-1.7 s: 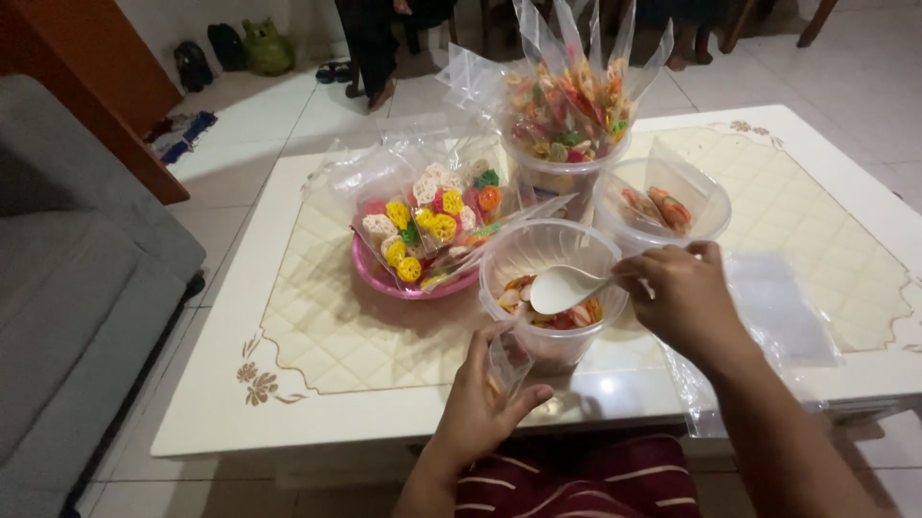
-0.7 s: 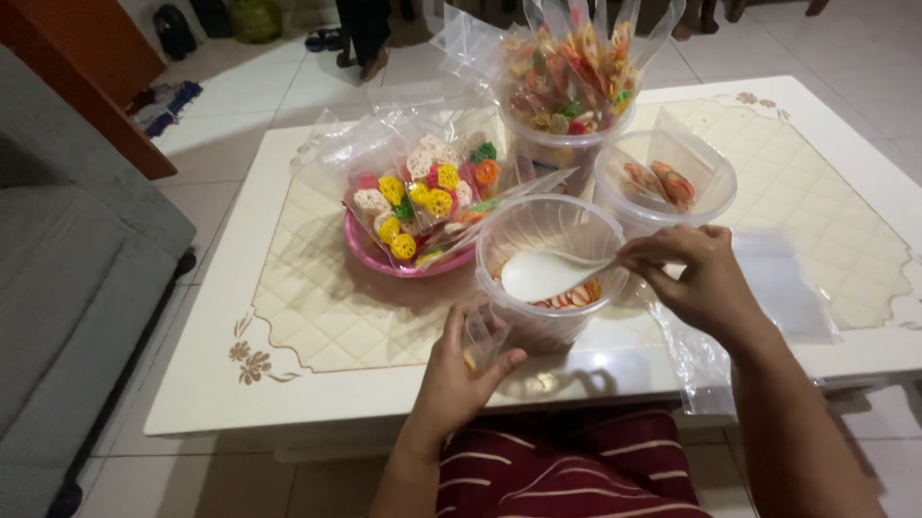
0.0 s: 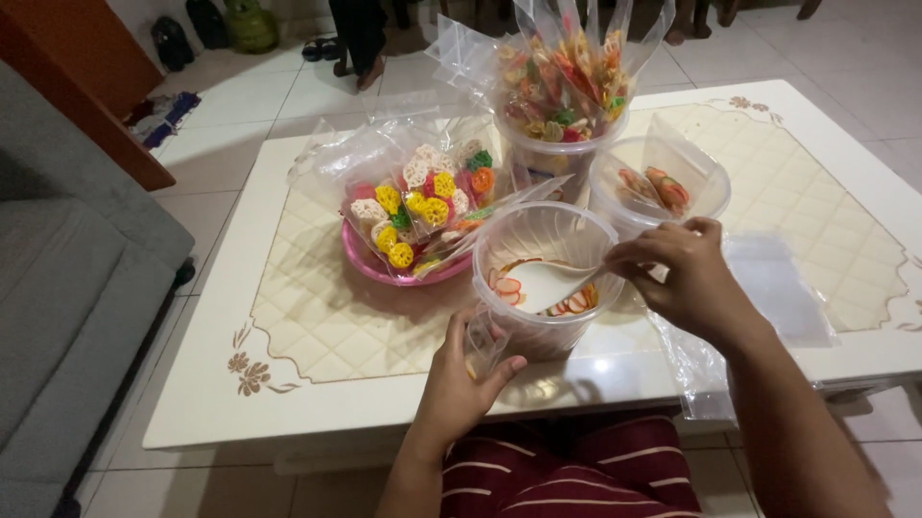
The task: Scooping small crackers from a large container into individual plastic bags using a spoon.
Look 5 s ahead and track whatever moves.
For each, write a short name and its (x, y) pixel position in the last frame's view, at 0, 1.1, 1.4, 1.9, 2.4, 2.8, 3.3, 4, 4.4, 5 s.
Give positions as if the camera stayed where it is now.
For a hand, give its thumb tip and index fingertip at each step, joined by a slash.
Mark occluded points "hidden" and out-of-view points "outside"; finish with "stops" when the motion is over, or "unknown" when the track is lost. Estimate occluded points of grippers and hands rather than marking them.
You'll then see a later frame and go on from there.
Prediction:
white plastic spoon: (568, 282) (592, 258) (552, 281) (569, 272) stops
small clear plastic bag: (484, 347) (478, 339) (464, 355) (535, 332) (536, 340) (540, 351) (548, 379) (540, 368) (544, 373) (555, 360)
left hand: (521, 358)/(490, 313) (518, 349)/(475, 298) (436, 331)/(481, 287) (520, 344)/(522, 263) (536, 355)/(535, 329) (541, 354)/(539, 332) (555, 364)/(544, 334) (543, 359)/(538, 353) (541, 347)/(535, 347) (535, 337)/(533, 345)
right hand: (613, 274)/(607, 262) (651, 256)/(642, 257) (578, 305)/(568, 283) (543, 377)/(540, 371) (557, 361)/(544, 356) (552, 377)/(544, 350) (559, 367)/(566, 366) (560, 362)/(558, 350) (555, 366)/(551, 359) (571, 358)/(565, 353)

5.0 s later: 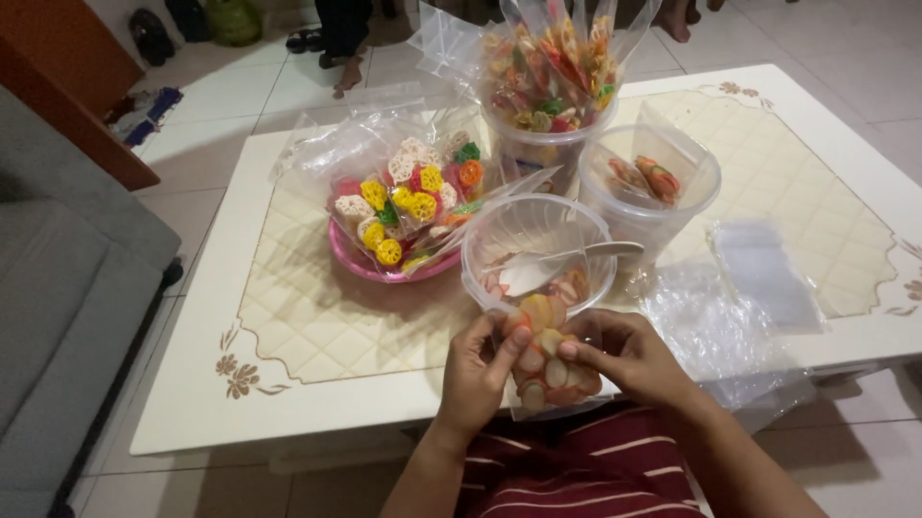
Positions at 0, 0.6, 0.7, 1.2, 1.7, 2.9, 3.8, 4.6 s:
small clear plastic bag: (546, 353) (542, 385) (541, 396) (547, 398) (553, 405) (698, 369) (664, 150) (663, 159)
left hand: (525, 330)/(524, 339) (531, 355)/(525, 335) (520, 342)/(518, 342) (545, 366)/(543, 368) (544, 375)/(541, 384) (485, 378)/(488, 363) (449, 347)/(449, 355) (451, 349)/(452, 354)
right hand: (562, 351)/(556, 346) (556, 366)/(549, 361) (551, 375)/(542, 365) (560, 365)/(548, 356) (556, 375)/(550, 373) (771, 345)/(729, 331) (709, 123)/(699, 121) (738, 249)/(756, 227)

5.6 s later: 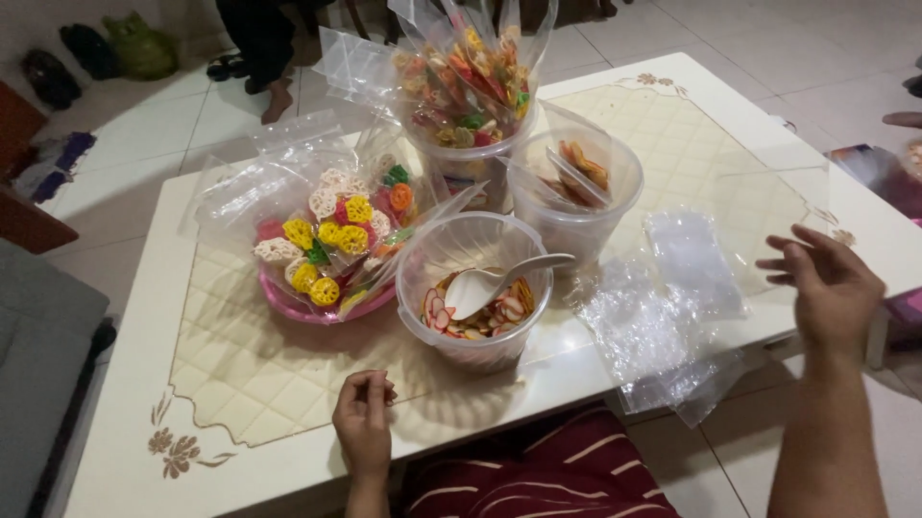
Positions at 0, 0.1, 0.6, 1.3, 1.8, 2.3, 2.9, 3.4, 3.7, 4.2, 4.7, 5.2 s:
white plastic spoon: (498, 283) (498, 283) (498, 283) (498, 283) (498, 283) (498, 283) (498, 283) (498, 283) (498, 283) (498, 283) (495, 282) (527, 278)
small clear plastic bag: (775, 216) (702, 272) (547, 419) (555, 387) (546, 382) (544, 384) (540, 424) (535, 448) (535, 425) (534, 448) (506, 438) (485, 438)
left hand: (379, 376)/(386, 380) (376, 379)/(387, 385) (509, 437)/(499, 447) (556, 433)/(523, 439) (524, 421)/(514, 430) (538, 431)/(538, 422) (525, 459)/(515, 460) (554, 483)/(581, 405) (565, 465)/(563, 375) (544, 510)/(556, 399) (517, 493)/(527, 392) (505, 483)/(503, 383)
right hand: (785, 249)/(789, 233) (764, 282)/(756, 266) (599, 408)/(578, 376) (538, 419)/(535, 430) (555, 409)/(555, 411) (538, 415)/(528, 393) (595, 446)/(592, 440) (558, 416)/(549, 409) (554, 397)/(572, 399) (562, 486)/(536, 478) (522, 258)/(511, 267) (550, 255)/(545, 272)

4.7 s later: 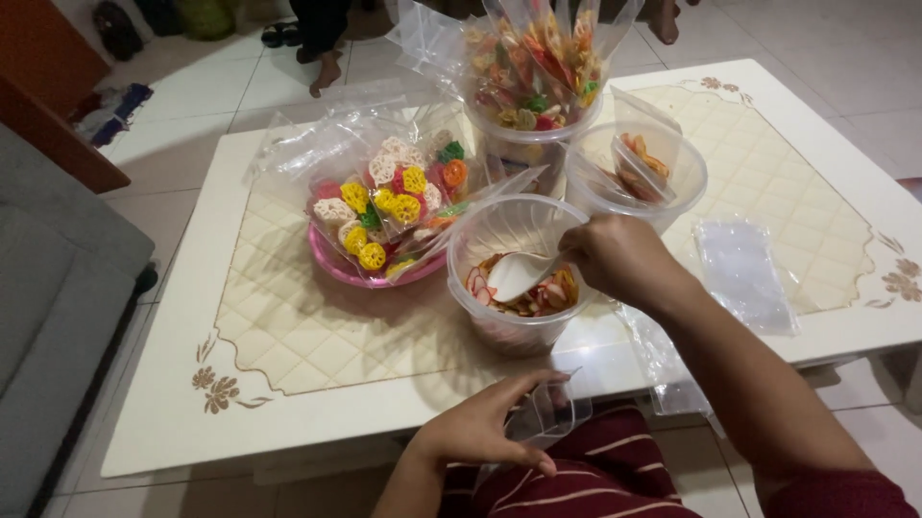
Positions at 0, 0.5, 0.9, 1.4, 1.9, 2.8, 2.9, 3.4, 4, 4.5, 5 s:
white plastic spoon: (542, 269) (576, 268) (551, 246) (546, 279) (568, 267) (536, 273) (539, 281) (560, 271) (553, 287) (554, 279) (535, 284)
small clear plastic bag: (540, 419) (518, 416) (521, 420) (521, 413) (506, 408) (513, 432) (510, 431) (501, 421) (498, 424) stops
left hand: (548, 470)/(564, 378) (537, 460)/(539, 367) (537, 463)/(545, 369) (534, 460)/(546, 368) (530, 422)/(530, 358) (537, 455)/(550, 380) (534, 456)/(548, 380) (519, 422)/(528, 361) (504, 410)/(538, 361) (500, 414)/(537, 358) (521, 435)/(537, 367)
right hand: (573, 248)/(560, 256) (603, 248)/(595, 264) (578, 233)/(575, 239) (588, 267)/(584, 263) (634, 266)/(633, 255) (570, 263)/(567, 265) (577, 266)/(574, 265) (626, 262)/(628, 254) (627, 283)/(630, 278) (627, 277)/(632, 271) (574, 266)/(572, 270)

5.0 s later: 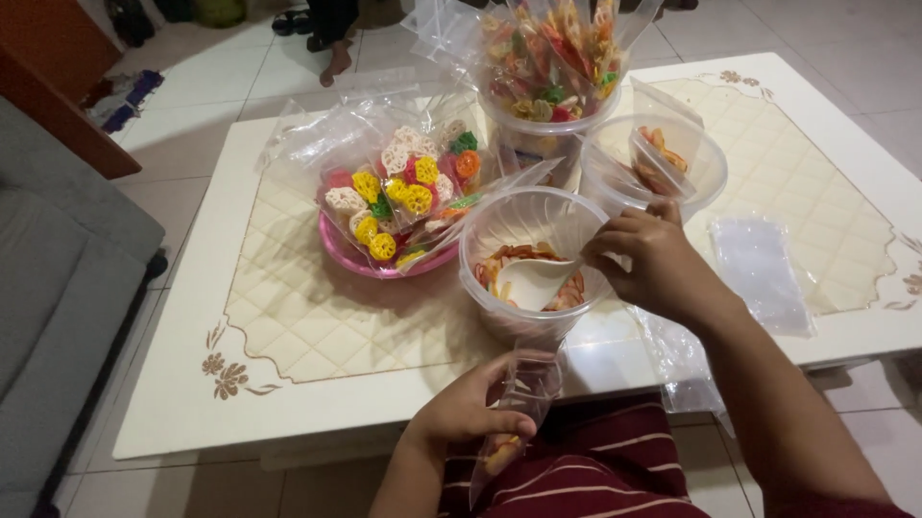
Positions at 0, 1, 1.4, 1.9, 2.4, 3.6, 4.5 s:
white plastic spoon: (550, 278) (577, 276) (552, 267) (582, 260) (591, 267) (551, 283) (585, 255)
left hand: (534, 429)/(550, 362) (527, 407)/(547, 354) (527, 410)/(543, 354) (526, 408)/(543, 354) (525, 400)/(546, 352) (535, 410)/(553, 355) (538, 406)/(562, 354)
right hand: (590, 260)/(589, 264) (652, 273)/(656, 269) (586, 251)/(585, 256) (640, 257)/(645, 250) (663, 260)/(669, 251) (591, 268)/(591, 271) (651, 262)/(652, 257)

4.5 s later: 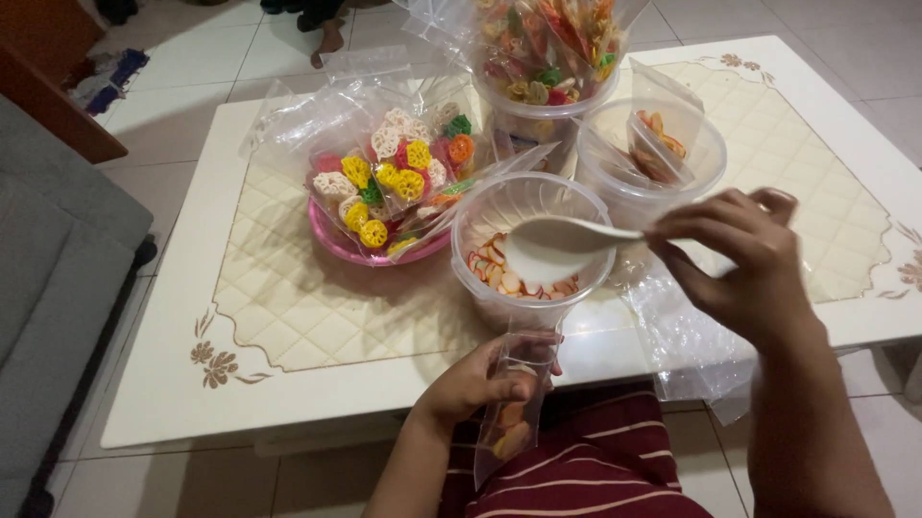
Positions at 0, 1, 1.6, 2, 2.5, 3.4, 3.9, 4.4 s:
white plastic spoon: (579, 242) (585, 238) (582, 278) (583, 277) (569, 234) (583, 242) (574, 267) (542, 254)
right hand: (647, 249)/(647, 244) (645, 243)/(646, 243) (652, 271)/(657, 269) (654, 273)/(659, 276) (606, 232)/(599, 233) (647, 244)/(651, 236) (649, 264)/(655, 264) (572, 235)/(567, 243)

